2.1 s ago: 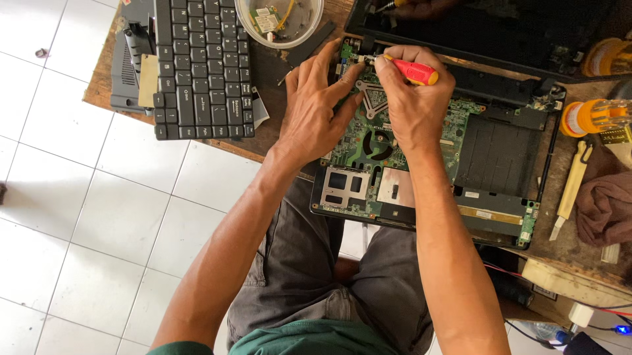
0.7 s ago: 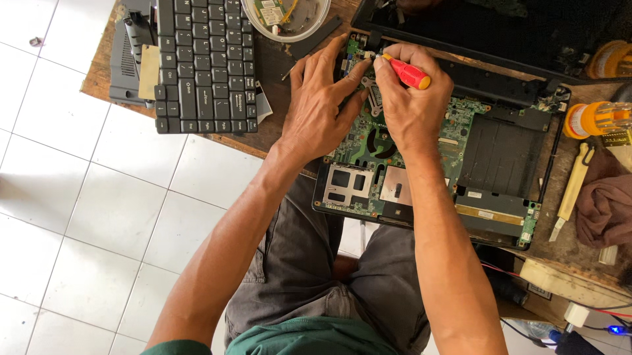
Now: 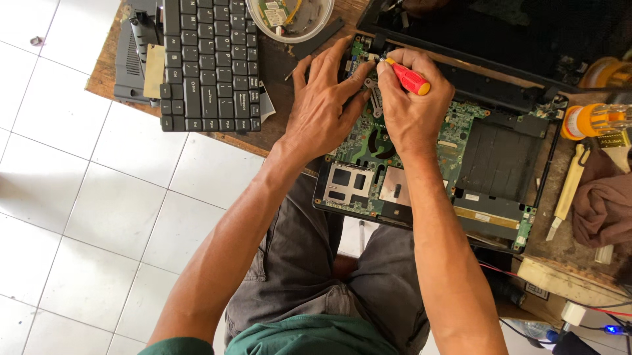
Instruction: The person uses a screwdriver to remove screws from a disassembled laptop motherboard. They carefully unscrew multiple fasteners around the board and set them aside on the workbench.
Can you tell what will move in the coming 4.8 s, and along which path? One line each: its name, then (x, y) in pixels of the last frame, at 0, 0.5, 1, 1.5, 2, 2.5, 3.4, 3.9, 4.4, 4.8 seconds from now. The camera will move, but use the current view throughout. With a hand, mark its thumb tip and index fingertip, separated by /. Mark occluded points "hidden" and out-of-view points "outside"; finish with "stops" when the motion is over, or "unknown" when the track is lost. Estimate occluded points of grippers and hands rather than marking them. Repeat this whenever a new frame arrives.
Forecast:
red and yellow screwdriver: (404, 75) (422, 77) (406, 95) (393, 95) (373, 103) (418, 87) (420, 74) (421, 64) (413, 51) (409, 51)
left hand: (368, 91)/(373, 65) (365, 69)/(371, 48) (361, 63)/(374, 51) (362, 65)/(374, 52) (367, 66)/(371, 56) (371, 61)/(371, 46) (366, 60)/(362, 47) (370, 64)/(365, 50) (369, 61)/(375, 48) (369, 64)/(381, 49)
right hand: (381, 64)/(386, 60) (397, 62)/(398, 65) (387, 82)/(395, 72) (375, 86)/(385, 81) (364, 95)/(376, 73) (400, 80)/(408, 66) (404, 67)/(405, 58) (399, 54)/(403, 52) (387, 39)/(395, 46) (386, 40)/(399, 49)

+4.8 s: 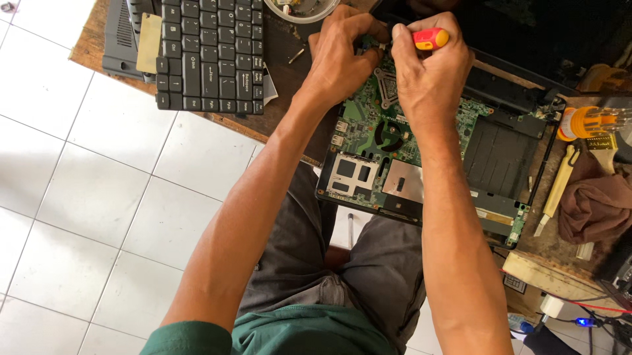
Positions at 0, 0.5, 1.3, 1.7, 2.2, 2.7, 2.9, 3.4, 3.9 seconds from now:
red and yellow screwdriver: (421, 39) (442, 52) (444, 78) (446, 75) (442, 76) (439, 79) (435, 79) (441, 78) (441, 77)
left hand: (375, 51)/(389, 37) (376, 53)/(388, 41) (387, 48)/(392, 35) (393, 53)/(393, 38) (392, 48)/(395, 39) (391, 47)/(394, 42) (390, 49)/(390, 45) stops
right hand: (398, 27)/(410, 37) (420, 36)/(421, 41) (423, 64)/(424, 57) (424, 60)/(428, 61) (420, 60)/(424, 61) (414, 64)/(421, 60) (412, 67)/(421, 60) (417, 64)/(424, 61) (418, 62)/(423, 59)

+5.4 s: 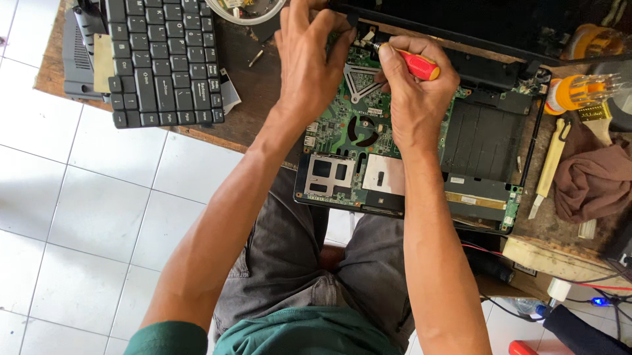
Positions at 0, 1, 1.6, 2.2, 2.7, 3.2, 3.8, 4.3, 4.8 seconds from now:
red and yellow screwdriver: (410, 62) (410, 65) (405, 66) (402, 67) (401, 68) (399, 67) (401, 67) (397, 68) (406, 65)
left hand: (353, 31)/(343, 29) (347, 43)/(342, 38) (337, 38)/(343, 37) (338, 31)/(343, 38) (338, 37)/(348, 39) (333, 43)/(350, 34) (332, 37)/(348, 37) (331, 47)/(352, 35) (328, 42)/(341, 38)
right hand: (385, 49)/(388, 47) (386, 53)/(390, 48) (380, 55)/(385, 49) (377, 56)/(383, 49) (376, 58)/(382, 50) (374, 59)/(382, 49) (376, 57)/(383, 50) (372, 60)/(381, 50) (379, 55)/(388, 46)

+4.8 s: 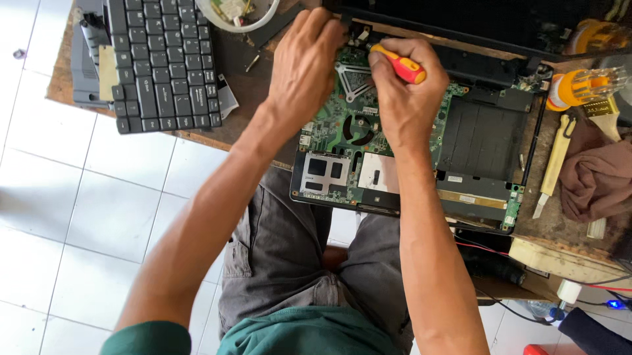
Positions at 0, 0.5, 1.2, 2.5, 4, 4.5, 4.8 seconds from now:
red and yellow screwdriver: (399, 64) (394, 64) (393, 62) (399, 62) (401, 86) (400, 87) (394, 95)
open black laptop with exposed motherboard: (423, 109) (423, 109) (423, 109) (423, 109) (415, 117) stops
left hand: (322, 44)/(335, 39) (342, 49)/(353, 37) (338, 50)/(351, 36) (340, 56)/(349, 39) (342, 80)/(315, 35) (344, 81)/(322, 29) (343, 81)/(325, 31)
right hand: (372, 55)/(380, 46) (368, 52)/(376, 47) (368, 54)/(373, 45) (374, 50)/(379, 48) (376, 74)/(380, 75) (375, 77)/(379, 74) (369, 83)/(375, 80)

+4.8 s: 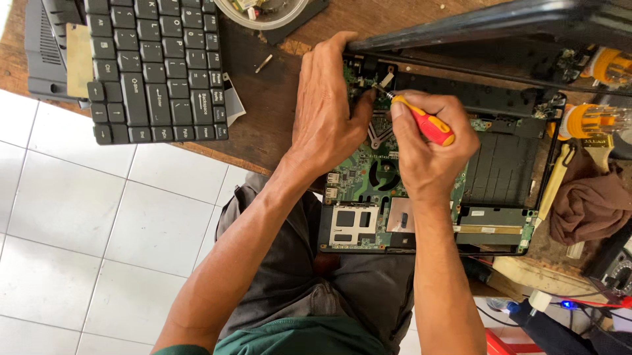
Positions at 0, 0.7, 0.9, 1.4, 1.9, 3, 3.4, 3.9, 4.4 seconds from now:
left hand: (366, 95)/(355, 40) (372, 81)/(360, 42) (364, 88)/(360, 52) (360, 89)/(361, 51) (357, 84)/(357, 47) (357, 89)/(358, 41) (341, 90)/(363, 87) (361, 78)/(363, 79) (360, 79)/(364, 78)

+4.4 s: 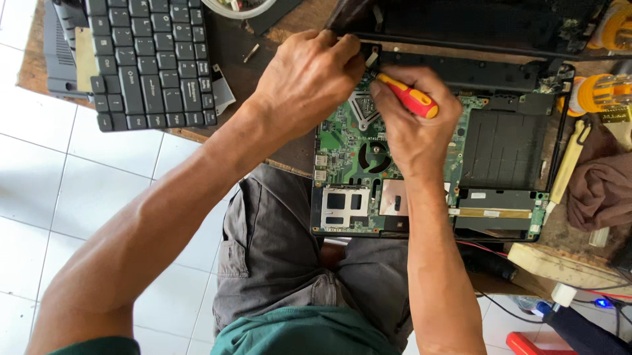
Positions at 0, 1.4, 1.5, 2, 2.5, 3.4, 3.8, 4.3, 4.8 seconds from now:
red and yellow screwdriver: (409, 96) (409, 89) (406, 89) (407, 87) (422, 86) (434, 84) (441, 87) (368, 216) (465, 202)
left hand: (345, 64)/(348, 62) (342, 60)/(348, 57) (342, 61)/(346, 58) (343, 58)/(349, 53) (331, 80)/(355, 58) (329, 95)/(321, 50) (319, 102)/(315, 54) (319, 95)/(319, 60) (332, 98)/(317, 50)
right hand: (374, 85)/(383, 73) (374, 78)/(382, 66) (372, 79)/(381, 67) (371, 76)/(383, 64) (389, 71)/(395, 62) (406, 66)/(412, 61) (419, 66)/(418, 45) (344, 216)/(349, 195) (434, 190)/(458, 175)

